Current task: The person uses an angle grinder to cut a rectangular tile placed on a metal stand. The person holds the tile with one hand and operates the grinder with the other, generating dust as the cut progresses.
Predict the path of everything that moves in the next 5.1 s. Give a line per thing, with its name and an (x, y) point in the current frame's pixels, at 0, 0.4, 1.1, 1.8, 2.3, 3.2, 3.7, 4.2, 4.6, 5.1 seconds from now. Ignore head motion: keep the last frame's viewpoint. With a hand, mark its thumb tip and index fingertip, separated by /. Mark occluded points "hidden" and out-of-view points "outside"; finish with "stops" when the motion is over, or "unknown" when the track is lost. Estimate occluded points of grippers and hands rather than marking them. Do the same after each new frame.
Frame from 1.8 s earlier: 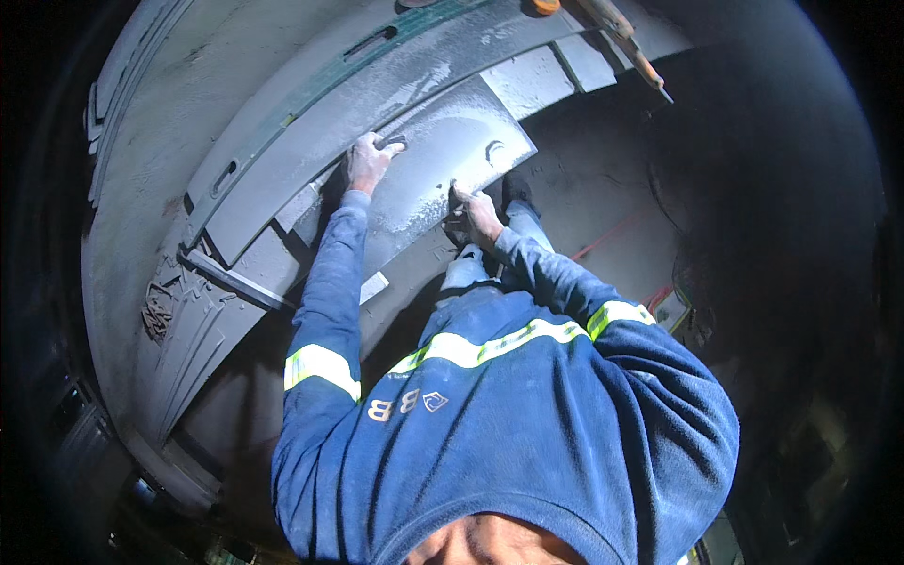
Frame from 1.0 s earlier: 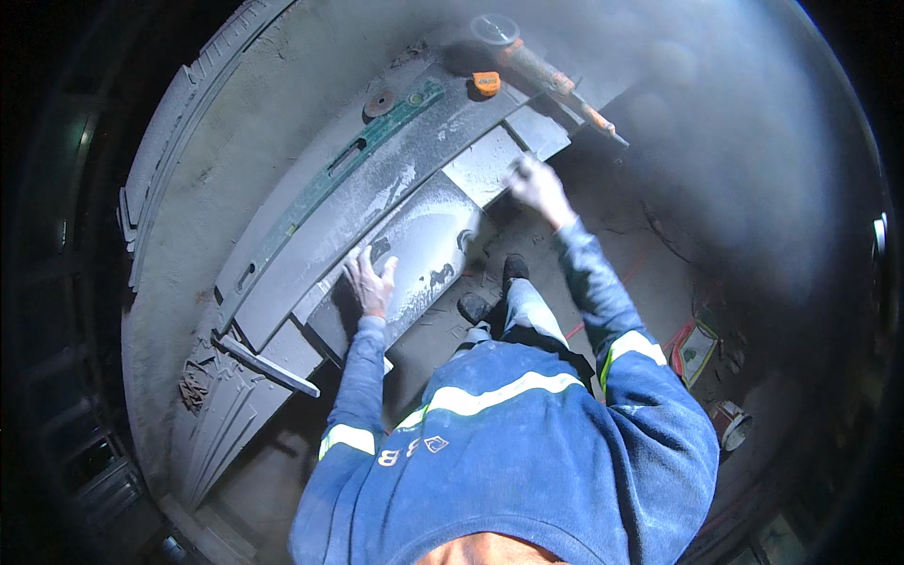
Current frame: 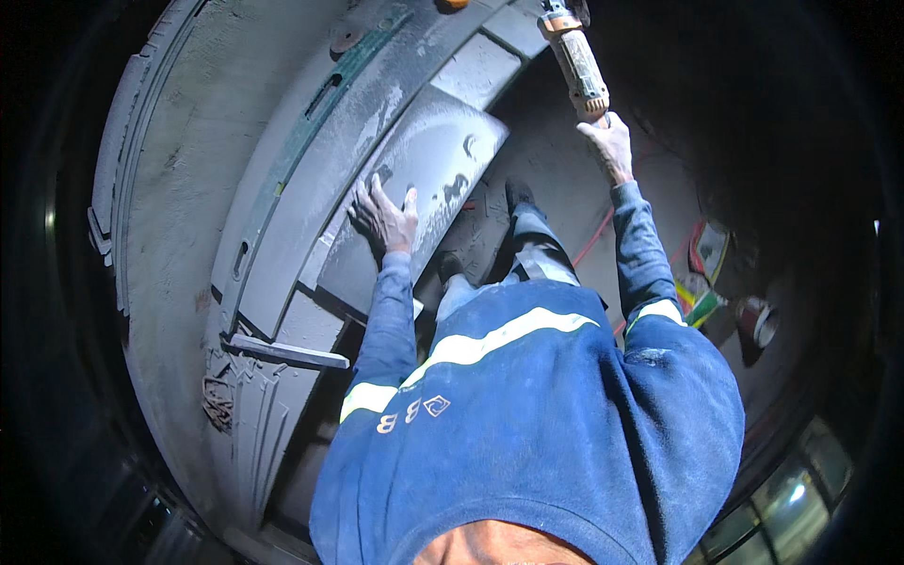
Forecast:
orange angle grinder: (578, 64) (536, 246) (550, 301) (491, 152) (472, 158) (534, 198) (553, 218) (546, 202) (539, 185) (556, 175)
grey grinder power cord: (576, 269) (576, 269) (576, 269) (576, 269) (576, 269) (673, 304) (665, 319) (651, 284) (646, 262) (669, 311)
left hand: (414, 192)/(374, 176) (485, 251)/(480, 236) (558, 300)/(551, 287) (503, 153)/(498, 156) (466, 147)/(476, 146) (522, 185)/(542, 188) (546, 187)/(566, 201) (542, 181)/(561, 194) (525, 178)/(552, 188) (544, 158)/(577, 169)
right hand: (579, 126)/(594, 127) (515, 291)/(524, 285) (509, 344)/(524, 330) (434, 203)/(444, 202) (579, 217)/(582, 228) (737, 208)/(732, 201) (785, 293)/(781, 287) (786, 278)/(780, 267) (805, 287)/(804, 282) (804, 476)/(821, 464)

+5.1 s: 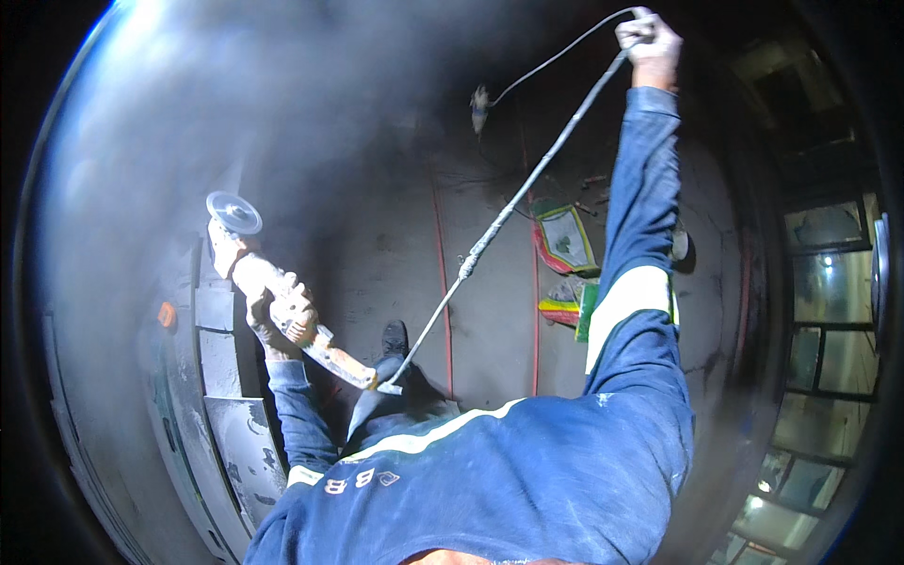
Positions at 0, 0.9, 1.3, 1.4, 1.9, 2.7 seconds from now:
orange angle grinder: (273, 288) (260, 303) (268, 308) (266, 321) (347, 149) (486, 44)
grey grinder power cord: (494, 229) (564, 323) (561, 360) (546, 379) (568, 270) (704, 184)
left hand: (253, 290)/(285, 271) (264, 314)/(277, 311) (261, 311)/(274, 304) (271, 296)/(284, 287) (368, 130)/(390, 140) (501, 28)/(490, 55)
right hand: (647, 18)/(632, 4) (665, 174)/(657, 169) (600, 296)/(606, 299) (600, 315)/(599, 315) (586, 279)/(589, 271) (562, 115)/(533, 152)

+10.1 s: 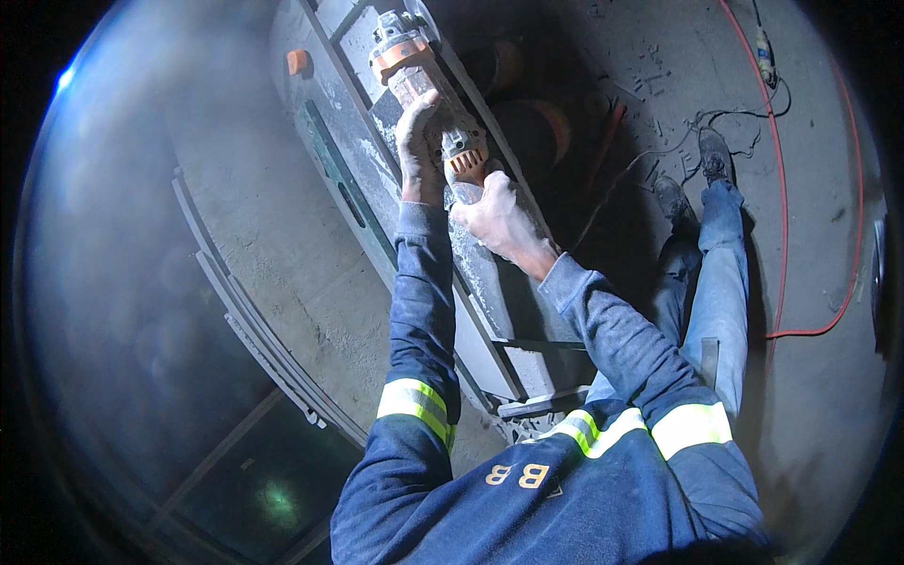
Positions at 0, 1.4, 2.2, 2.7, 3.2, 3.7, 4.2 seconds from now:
right hand: (455, 209)/(483, 196) (456, 207)/(480, 196) (458, 212)/(483, 202) (455, 206)/(479, 195) (459, 222)/(486, 207) (449, 207)/(473, 196) (456, 225)/(483, 216)

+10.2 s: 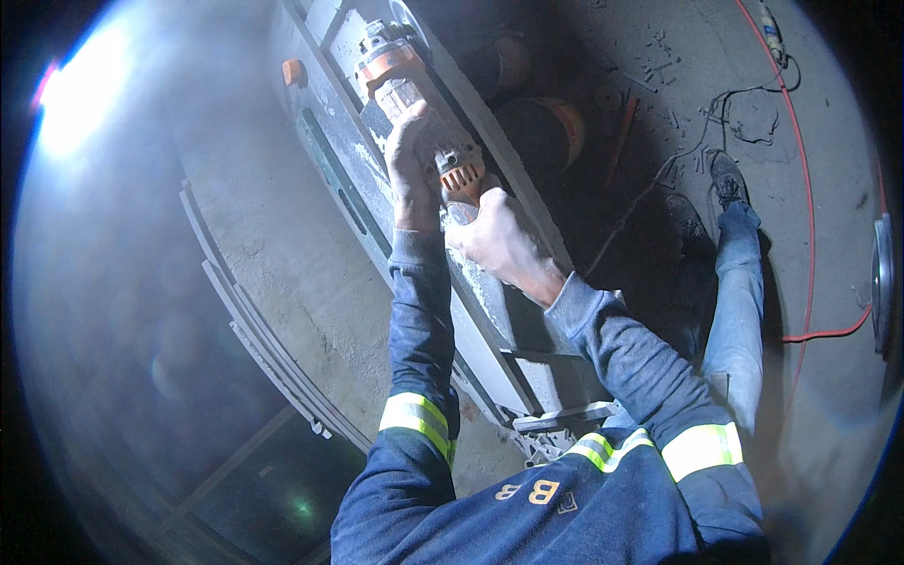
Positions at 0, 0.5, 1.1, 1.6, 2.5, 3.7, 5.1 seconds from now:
left hand: (410, 117)/(421, 102) (412, 123)/(424, 106) (410, 111)/(419, 100) (393, 110)/(409, 94) (397, 111)/(412, 97) (409, 120)/(421, 106) (410, 133)/(420, 122)
right hand: (454, 232)/(474, 216) (459, 235)/(478, 222) (451, 221)/(471, 214) (446, 214)/(464, 209) (446, 215)/(467, 202) (451, 224)/(472, 217) (452, 243)/(474, 227)

